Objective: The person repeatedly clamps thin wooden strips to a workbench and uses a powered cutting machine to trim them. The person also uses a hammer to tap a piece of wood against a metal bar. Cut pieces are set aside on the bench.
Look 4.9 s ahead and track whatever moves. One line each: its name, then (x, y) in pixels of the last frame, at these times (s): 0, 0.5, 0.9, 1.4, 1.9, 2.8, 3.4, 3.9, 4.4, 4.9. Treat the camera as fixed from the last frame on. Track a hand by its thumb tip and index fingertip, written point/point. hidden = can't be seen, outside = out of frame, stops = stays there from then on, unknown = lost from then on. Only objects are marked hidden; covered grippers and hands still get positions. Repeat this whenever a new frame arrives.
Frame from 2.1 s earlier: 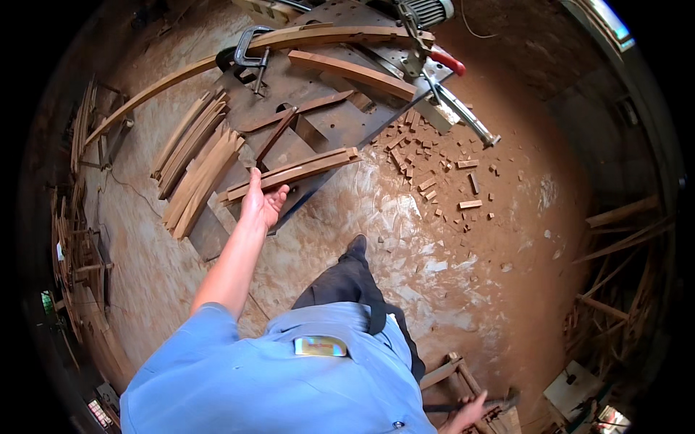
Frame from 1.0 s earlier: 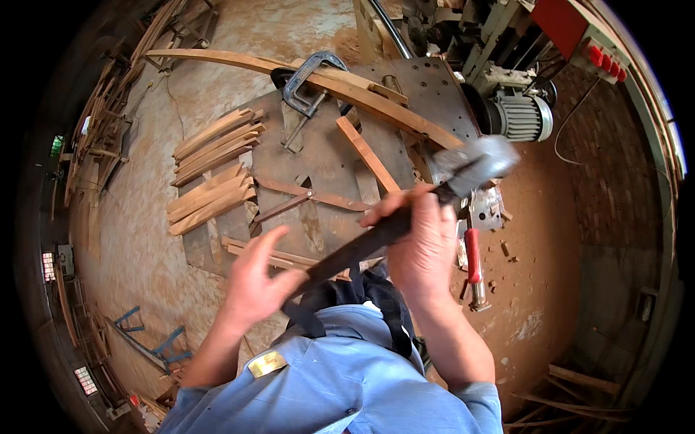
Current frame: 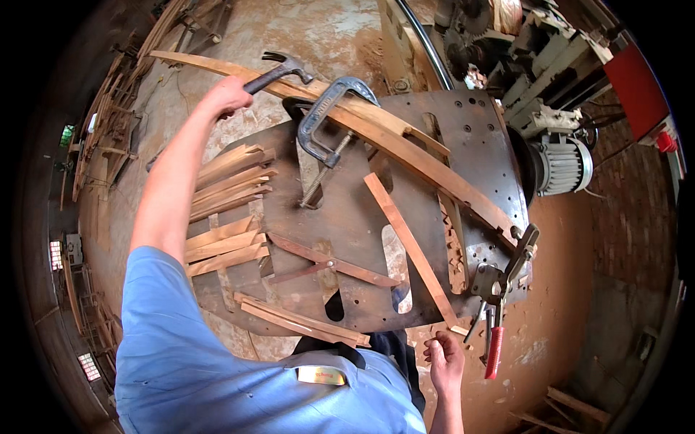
claw hammer with dark handle: (256, 85) (254, 89) (254, 90) (222, 114) (232, 274) (262, 306) (307, 323) stops
grooved wooden piece with notched ends: (301, 321) (301, 321) (301, 321) (301, 321) (291, 320) (378, 309) (371, 310) (456, 163) (486, 192) (489, 197)
left hand: (246, 102)/(241, 103) (246, 104)/(243, 103) (244, 103)/(243, 102) (236, 120)/(232, 117) (226, 301)/(219, 286) (258, 315)/(258, 301) (355, 297)/(376, 290) (460, 177)/(471, 159) (493, 208)/(503, 191) (482, 217)/(493, 184)
right hand: (431, 341)/(433, 335) (434, 346)/(435, 339) (434, 346)/(434, 341) (412, 352)/(418, 341) (340, 348)/(340, 323) (421, 364)/(427, 345) (421, 364)/(440, 331) (436, 365)/(440, 353) (440, 362)/(446, 350) (472, 377)/(473, 369)

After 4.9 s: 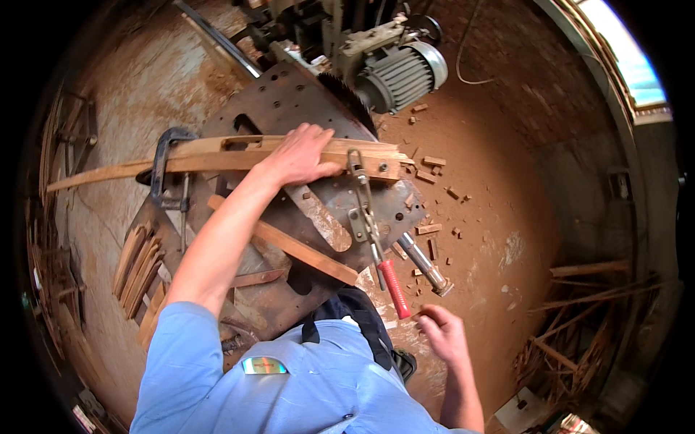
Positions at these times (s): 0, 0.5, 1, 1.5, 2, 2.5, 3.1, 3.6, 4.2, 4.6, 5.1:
grooved wooden piece with notched ends: (328, 149) (332, 148) (338, 151) (334, 147) (332, 146) (333, 144) (329, 140) (330, 140) (334, 139) (331, 136) (327, 134)
slotted metal sliding table with jig: (277, 206) (277, 206) (277, 206) (277, 206) (261, 204) (263, 202) (261, 195) (261, 192) (268, 190) (267, 189) (267, 184)
left hand: (334, 169)/(330, 134) (330, 178)/(327, 134) (334, 181)/(332, 137) (323, 176)/(325, 134) (322, 173)/(322, 132) (320, 171)/(321, 131) (310, 165)/(317, 128) (313, 165)/(319, 128) (319, 165)/(321, 127) (316, 163)/(318, 125) (315, 161)/(317, 124)
right hand: (423, 317)/(420, 309) (500, 18)/(503, 26) outside (454, 207)/(440, 224) (366, 240)/(357, 236) (364, 240)/(355, 240) (360, 233)/(350, 232) (359, 232)/(352, 229) (365, 231)/(353, 233) (365, 229)/(354, 227) (363, 226)/(352, 225)

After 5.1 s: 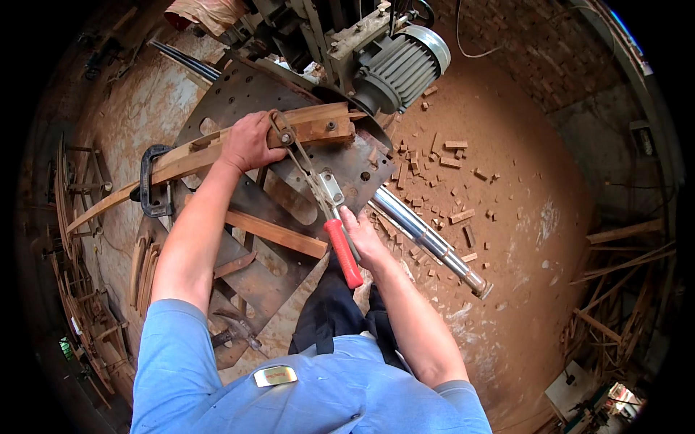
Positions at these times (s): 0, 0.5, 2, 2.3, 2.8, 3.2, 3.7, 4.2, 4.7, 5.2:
claw hammer with dark handle: (220, 340) (220, 340) (220, 340) (220, 340) (215, 355) (200, 366) (109, 230) (118, 209) (113, 207) (123, 205)
slotted metal sliding table with jig: (258, 187) (262, 196) (262, 212) (237, 233) stops
left hand: (282, 147)/(274, 111) (291, 153)/(281, 114) (245, 157)/(234, 112) (184, 318)/(173, 304) (220, 366)/(212, 349) (204, 375)/(195, 362) (117, 241)/(115, 242) (125, 215)/(123, 220) (120, 214)/(117, 220) (127, 212)/(124, 218)
right hand: (343, 204)/(341, 209) (353, 212)/(349, 217) (363, 233)/(372, 241) (387, 222)/(380, 236) (348, 323)/(350, 311) (220, 205)/(227, 170) (246, 166)/(258, 126) stops

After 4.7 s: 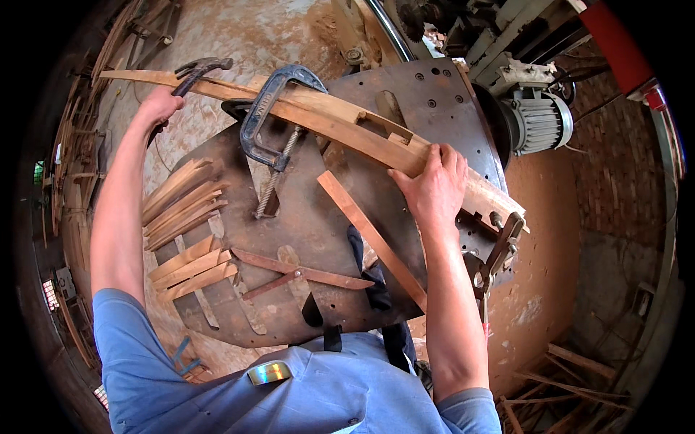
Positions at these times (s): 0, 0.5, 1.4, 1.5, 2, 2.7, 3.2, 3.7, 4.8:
claw hammer with dark handle: (179, 91) (197, 97) (172, 119) (177, 157) (280, 320) (268, 295) stops
grooved wooden piece with notched ends: (474, 179) (474, 179) (471, 177) (476, 181) (472, 177) (501, 219) (493, 193) (509, 205) (510, 209)
slotted metal sliding table with jig: (320, 206) (320, 206) (320, 206) (320, 206) (320, 206) (320, 206) (320, 206) (367, 195) (353, 180)
left hand: (183, 102)/(175, 107) (195, 106)/(187, 110) (187, 121)/(182, 120) (194, 160)/(185, 151) (284, 327)/(280, 313) (352, 235)/(358, 206) (458, 212)/(477, 170) (449, 198)/(476, 164) (443, 186)/(475, 160)
right hand: (398, 174)/(436, 146) (399, 174)/(437, 147) (404, 167)/(440, 144) (404, 165)/(440, 144) (402, 160)/(440, 139) (369, 237)/(414, 197) (405, 378)/(409, 365) (436, 306)/(417, 300) (427, 289)/(418, 284)

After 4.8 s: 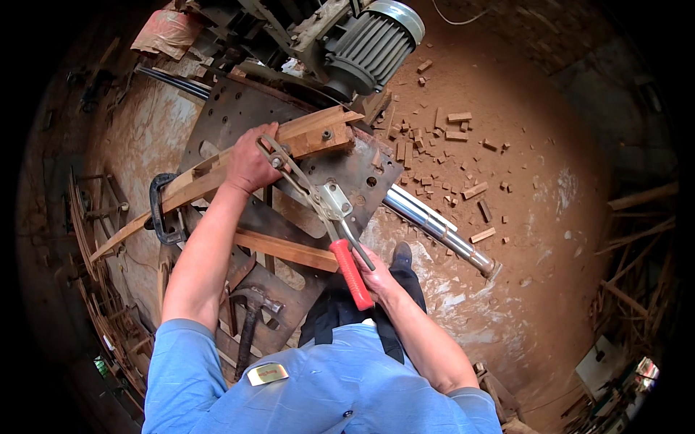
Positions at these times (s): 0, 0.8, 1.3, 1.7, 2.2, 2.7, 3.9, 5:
grooved wooden piece with notched ends: (293, 128) (292, 131) (288, 131) (284, 131) (279, 128) (201, 121) (183, 369) outside
slotted metal sliding table with jig: (271, 208) (266, 205) (269, 201) (277, 212) (278, 204) (234, 335) stops
left hand: (284, 161)/(277, 122) (284, 160)/(276, 122) (286, 159)/(279, 123) (293, 163)/(281, 124) (273, 140)/(272, 131) (209, 154)/(200, 129) (232, 369)/(231, 349) outside
right hand: (351, 246)/(344, 249) (351, 244)/(338, 240) (355, 242)/(345, 239) (366, 249)/(352, 247) (371, 249)/(356, 256) (371, 245)/(356, 251) (264, 379)/(261, 359) outside/(375, 431)

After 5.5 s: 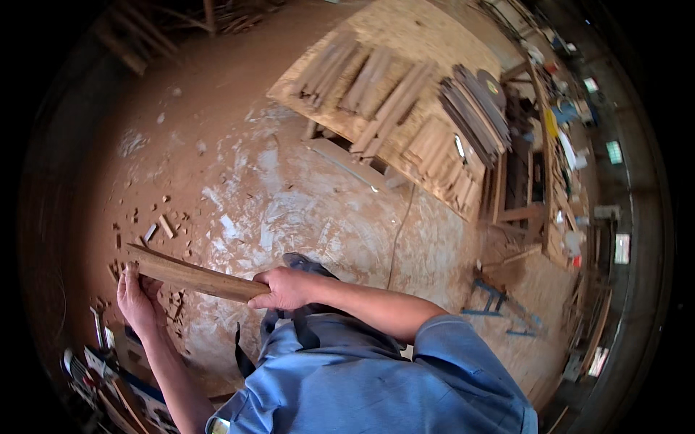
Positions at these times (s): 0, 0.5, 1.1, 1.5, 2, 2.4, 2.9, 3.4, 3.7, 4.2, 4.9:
claw hammer with dark handle: (232, 419) (232, 419) (232, 419) (202, 408) (201, 396) (348, 358) (442, 356) (466, 378) (475, 380) (482, 368) (484, 369)
grooved wooden piece with notched ends: (198, 279) (275, 283) outside outside outside outside (445, 392) (513, 308) (509, 294) (499, 299) (503, 301)
left hand: (128, 268)/(137, 266) (250, 296)/(247, 268) outside outside outside outside (455, 382)/(445, 367) (513, 323)/(517, 308) (512, 307)/(515, 295) (501, 303)/(504, 292) (502, 303)/(508, 294)
right hand: (249, 308)/(257, 297) (305, 312)/(310, 315) (271, 381)/(267, 372) outside/(213, 419) (230, 421)/(232, 412) (346, 403)/(347, 393) (454, 373)/(455, 367) (477, 375)/(472, 381) (487, 369)/(484, 376) (493, 361)/(491, 366) (495, 360)/(492, 365)

